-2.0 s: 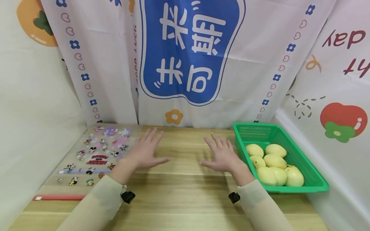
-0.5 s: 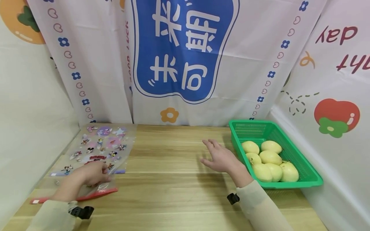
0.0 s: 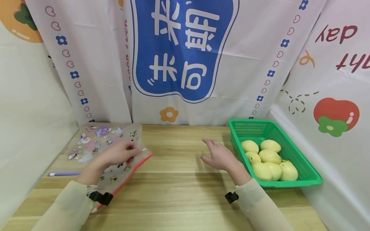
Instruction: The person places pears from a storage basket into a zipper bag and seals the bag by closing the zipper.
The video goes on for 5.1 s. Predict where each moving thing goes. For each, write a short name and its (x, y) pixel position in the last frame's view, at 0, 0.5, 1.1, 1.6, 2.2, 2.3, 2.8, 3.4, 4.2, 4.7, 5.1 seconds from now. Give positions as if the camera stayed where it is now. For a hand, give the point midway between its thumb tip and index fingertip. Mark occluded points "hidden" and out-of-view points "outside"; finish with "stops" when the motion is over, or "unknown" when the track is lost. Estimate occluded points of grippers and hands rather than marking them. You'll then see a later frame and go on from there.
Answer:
clear cartoon bag with red zipper: (116, 167) (137, 161) (160, 153) (161, 150) (173, 156) (175, 158) (174, 160) (176, 157) (171, 149) stops
left hand: (134, 154) (155, 136) (166, 127) (169, 127) (182, 136) (181, 136) (181, 135) (173, 131) (166, 123) (172, 126) (173, 126)
right hand: (196, 147) (192, 144) (178, 149) (182, 149) (181, 142) (180, 142) (182, 138) (185, 133) (194, 131) (196, 129) (218, 118)

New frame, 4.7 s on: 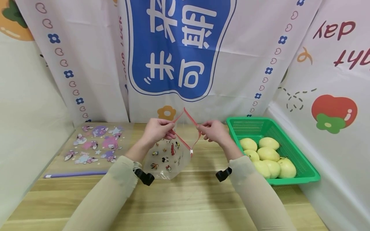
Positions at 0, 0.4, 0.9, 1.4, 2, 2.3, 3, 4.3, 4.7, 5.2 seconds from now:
yellow pear: (248, 145) (248, 145) (248, 145) (248, 145) (246, 145) (246, 145) (246, 144) (242, 112) (226, 107) (205, 111)
right hand: (194, 128) (216, 117) (236, 124) (239, 137) (242, 144) (241, 144) (240, 144) (238, 109) (222, 106) (200, 110)

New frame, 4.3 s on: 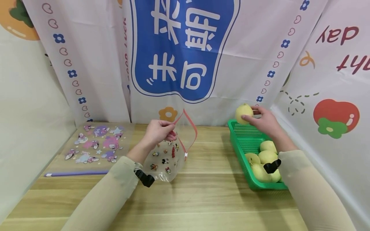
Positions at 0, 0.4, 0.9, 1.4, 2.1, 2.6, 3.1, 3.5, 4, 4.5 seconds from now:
yellow pear: (244, 114) (229, 110) (207, 113) (191, 122) (185, 135) (179, 141) (173, 148) stops
right hand: (240, 112) (224, 108) (202, 111) (186, 122) (179, 136) (176, 138) (187, 133) (212, 126) (238, 134) (247, 153)

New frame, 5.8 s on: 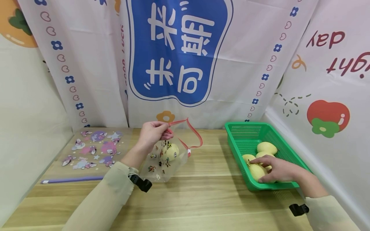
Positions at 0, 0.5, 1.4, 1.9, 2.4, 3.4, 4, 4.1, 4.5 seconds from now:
yellow pear: (258, 173) (257, 172) (257, 144) (249, 129) (228, 121) (187, 124) (184, 133) (182, 135) (178, 137)
right hand: (249, 172) (248, 172) (252, 142) (244, 126) (223, 119) (184, 124) (178, 135) (177, 136) (174, 138)

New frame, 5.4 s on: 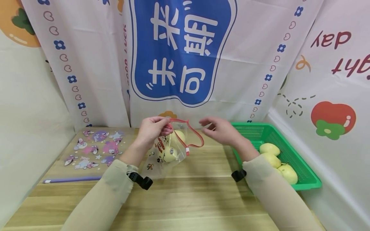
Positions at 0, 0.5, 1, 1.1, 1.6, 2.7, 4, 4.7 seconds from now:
yellow pear: (253, 163) (253, 163) (253, 163) (253, 163) (253, 163) (253, 164) (247, 132) (219, 120)
right hand: (195, 127) (232, 121) (244, 136) (245, 139) (244, 154) (243, 164) (242, 126) (214, 114)

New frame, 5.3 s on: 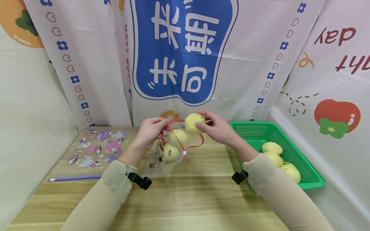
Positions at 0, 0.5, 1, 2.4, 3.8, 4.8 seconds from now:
yellow pear: (170, 153) (170, 153) (169, 154) (162, 165) stops
yellow pear: (195, 124) (183, 134) (177, 138) hidden hidden hidden
yellow pear: (273, 175) (273, 175) (273, 175) (273, 175) (271, 175) (266, 170)
right hand: (190, 119) (176, 131) (169, 134) (226, 130) (259, 174) (257, 169)

